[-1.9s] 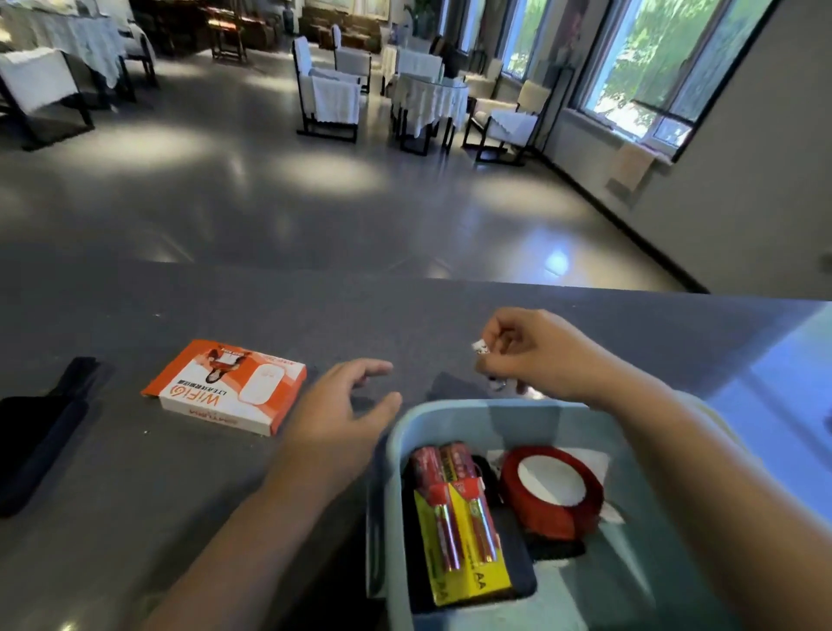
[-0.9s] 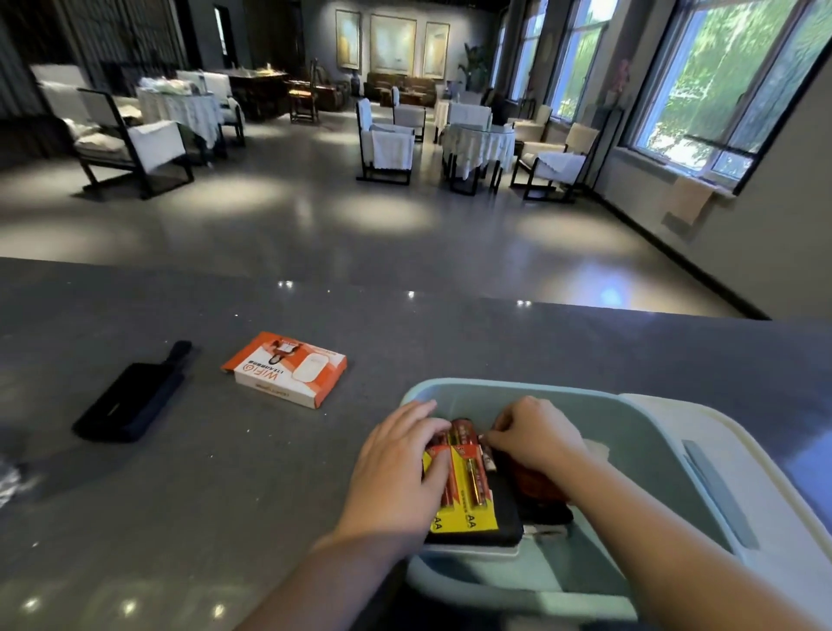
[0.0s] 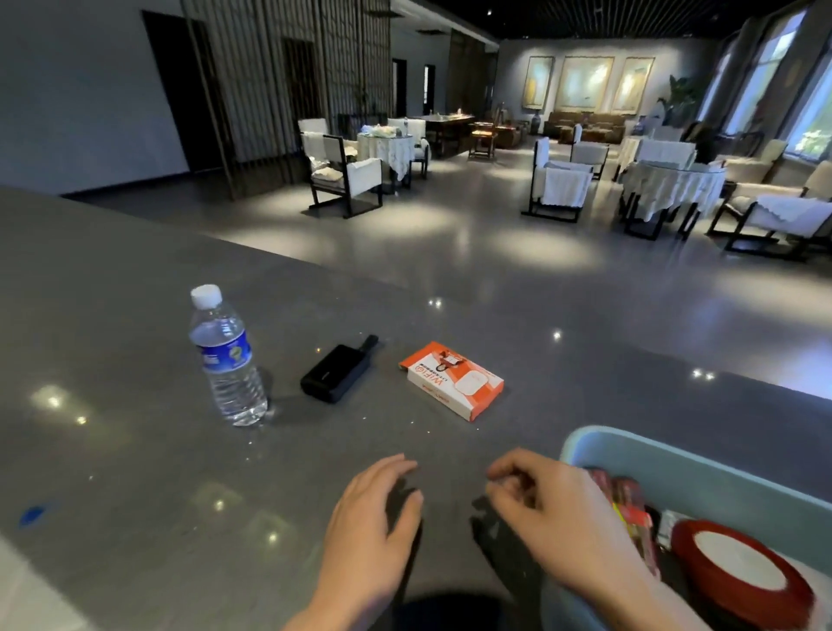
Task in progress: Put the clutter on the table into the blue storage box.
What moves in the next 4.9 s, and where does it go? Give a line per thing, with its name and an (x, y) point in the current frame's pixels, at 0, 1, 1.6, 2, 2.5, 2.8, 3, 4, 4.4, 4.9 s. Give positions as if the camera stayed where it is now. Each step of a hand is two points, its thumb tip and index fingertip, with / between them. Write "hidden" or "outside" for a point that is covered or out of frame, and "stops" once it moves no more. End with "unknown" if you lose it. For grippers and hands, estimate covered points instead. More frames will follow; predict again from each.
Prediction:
orange and white WiFi carton: (454, 380) (440, 374) (563, 351) outside outside outside outside outside (710, 593) (682, 578)
black power bank with strap: (337, 372) (344, 363) (405, 393) (645, 487) outside outside outside outside stops
left hand: (425, 497)/(427, 464) (354, 375)/(334, 343) (414, 420)/(402, 359) (654, 576)/(665, 440) outside/(801, 600) outside/(789, 621) outside (694, 551)/(682, 521) (635, 510)/(644, 490) (637, 515)/(642, 490)
right hand: (492, 490)/(487, 489) (430, 394)/(468, 361) (547, 376)/(595, 354) outside outside outside outside outside outside/(732, 523) outside/(690, 509)

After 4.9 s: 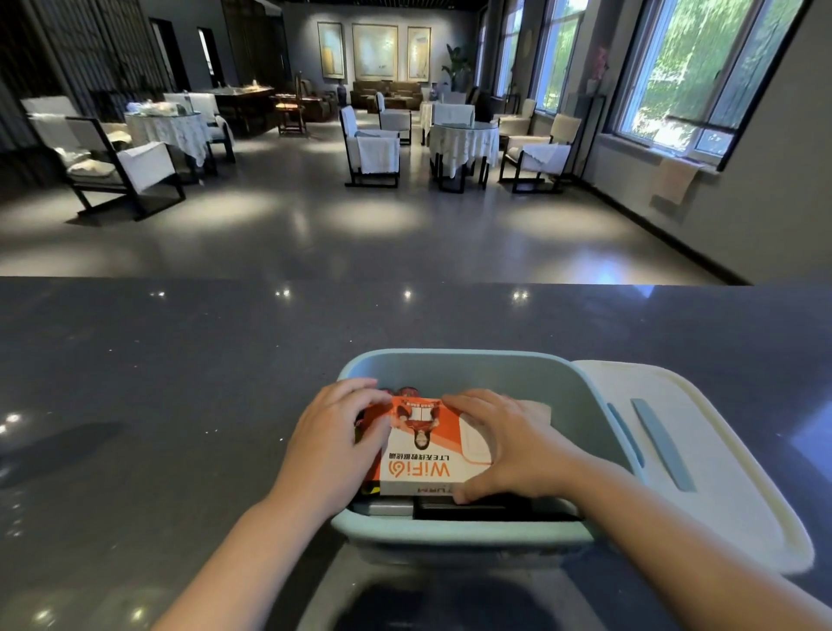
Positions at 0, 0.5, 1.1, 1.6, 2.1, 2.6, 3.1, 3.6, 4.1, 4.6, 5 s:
orange and white WiFi carton: (434, 446) (420, 441) (300, 410) (300, 410) (300, 410) (453, 439) (460, 440) (439, 442) (447, 474) stops
water bottle with blue label: outside outside outside outside (144, 344) (601, 380) (561, 421) (517, 437) (531, 423) (502, 435) (503, 431)
left hand: (391, 411)/(396, 391) (367, 424)/(374, 401) outside outside (85, 390)/(38, 328) (466, 432)/(468, 378) (465, 439)/(466, 399) (465, 445)/(459, 400) (472, 503)/(468, 418) (420, 412)/(428, 414) (429, 418)/(436, 411)
right hand: (449, 497)/(440, 392) (428, 469)/(429, 386) outside outside outside/(29, 231) (614, 265)/(645, 264) (553, 332)/(565, 328) (467, 354)/(472, 339) (486, 385)/(508, 331) (447, 415)/(453, 348) (450, 429)/(468, 357)

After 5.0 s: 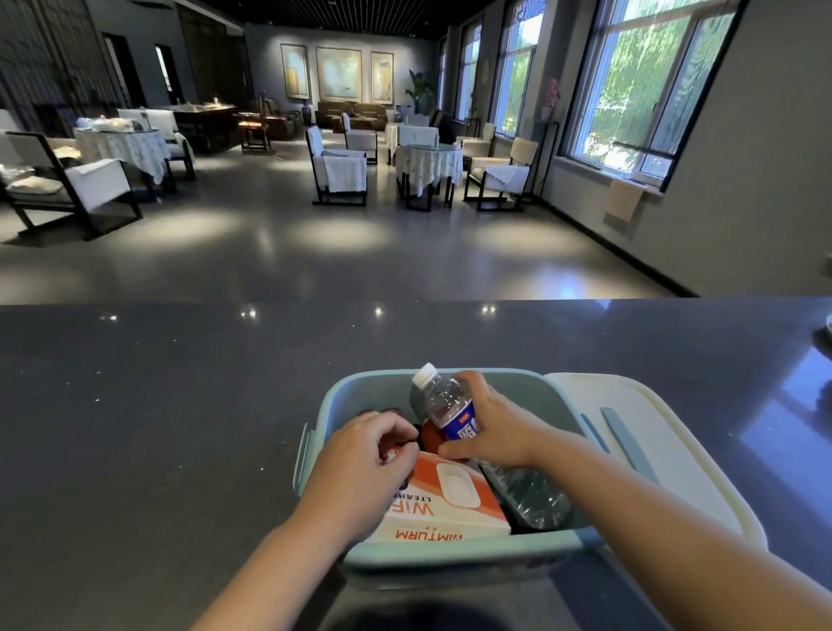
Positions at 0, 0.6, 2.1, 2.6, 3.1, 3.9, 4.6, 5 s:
water bottle with blue label: (484, 446) (486, 442) (484, 440) (478, 432) (477, 432) (461, 420) (445, 417) (444, 416)
left hand: (417, 439)/(424, 431) (443, 461)/(446, 447) (425, 411)/(436, 390) (437, 415)/(440, 363) (457, 403)/(457, 360) (429, 395)/(428, 372) (415, 389)/(406, 380) (415, 383)/(406, 380)
right hand: (436, 448)/(449, 376) (454, 441)/(469, 367) (472, 454)/(481, 396) (482, 446)/(462, 377) (483, 466)/(480, 398) (471, 422)/(463, 386) (445, 415)/(439, 378) (447, 409)/(444, 381)

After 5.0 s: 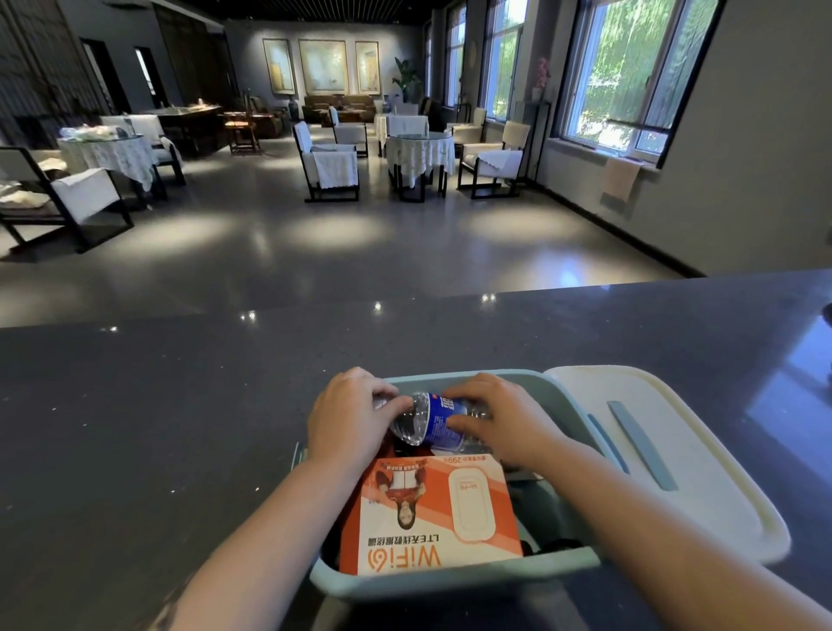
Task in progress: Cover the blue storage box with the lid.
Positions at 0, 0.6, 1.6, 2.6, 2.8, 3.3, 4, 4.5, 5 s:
water bottle with blue label: (446, 422) (419, 422) (419, 422) hidden hidden hidden hidden hidden hidden
white lid with blue handle: (647, 446) (647, 446) (670, 455) (457, 464) (449, 472) (458, 456) (464, 467) stops
left hand: (411, 392)/(402, 389) (552, 391)/(553, 382) (632, 421)/(614, 406) (409, 439)/(404, 405) (412, 447)/(405, 407) (518, 447)/(497, 386) (535, 451)/(505, 386) (536, 450)/(506, 391) (437, 466)/(423, 409)
right hand: (447, 418)/(442, 387) (562, 413)/(559, 387) (664, 430)/(672, 431) (446, 430)/(449, 412) (447, 440)/(446, 424) (542, 436)/(544, 405) (562, 442)/(585, 416) (572, 443)/(587, 406) (462, 461)/(453, 401)

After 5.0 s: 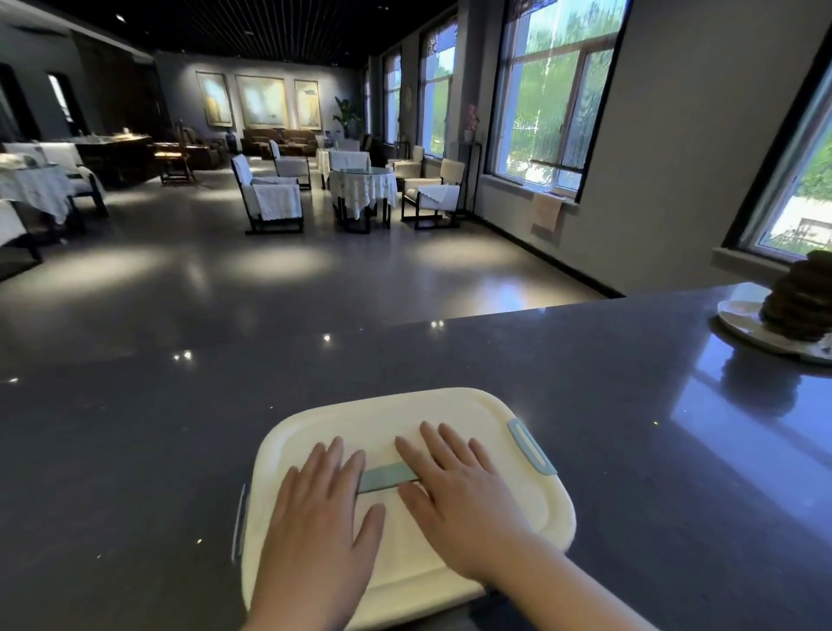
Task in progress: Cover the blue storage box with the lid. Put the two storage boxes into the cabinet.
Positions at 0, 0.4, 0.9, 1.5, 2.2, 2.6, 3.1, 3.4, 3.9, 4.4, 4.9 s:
white lid with blue handle: (406, 492) (406, 492) (406, 492) (406, 492) (407, 488) (407, 487) (393, 563) outside hidden hidden hidden
blue storage box: (422, 615) (422, 615) (422, 615) (422, 615) (423, 614) (417, 613) outside outside hidden hidden hidden
left hand: (384, 489)/(370, 436) (292, 517)/(270, 499) (282, 526)/(264, 484) (282, 515)/(254, 476) (311, 472)/(268, 448) (306, 495)/(271, 452) (309, 502)/(300, 442) (333, 624)/(350, 506) unknown
right hand: (407, 482)/(398, 426) (308, 509)/(304, 441) (307, 505)/(303, 439) (306, 506)/(304, 439) (481, 436)/(498, 396) (494, 440)/(508, 411) (541, 552)/(576, 530) outside unknown

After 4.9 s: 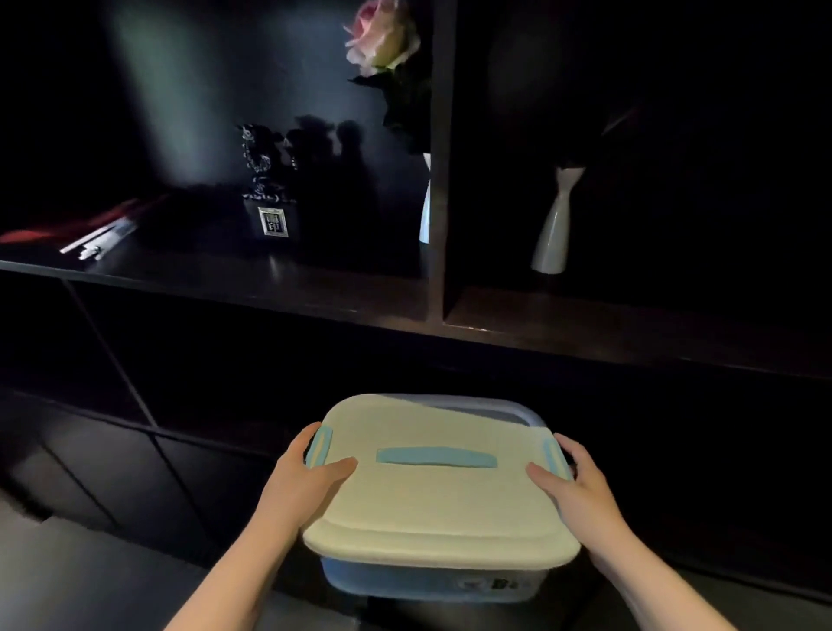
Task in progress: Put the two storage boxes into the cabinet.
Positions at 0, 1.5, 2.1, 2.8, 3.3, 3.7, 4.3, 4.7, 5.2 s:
white lid with blue handle: (438, 472) (422, 398) (475, 393) hidden hidden hidden hidden hidden hidden
blue storage box: (435, 576) (414, 458) (480, 456) hidden hidden hidden hidden hidden hidden
left hand: (357, 464)/(326, 421) (391, 409)/(385, 401) (719, 604)/(745, 584) outside unknown
right hand: (526, 469)/(544, 440) (445, 422)/(449, 402) outside unknown

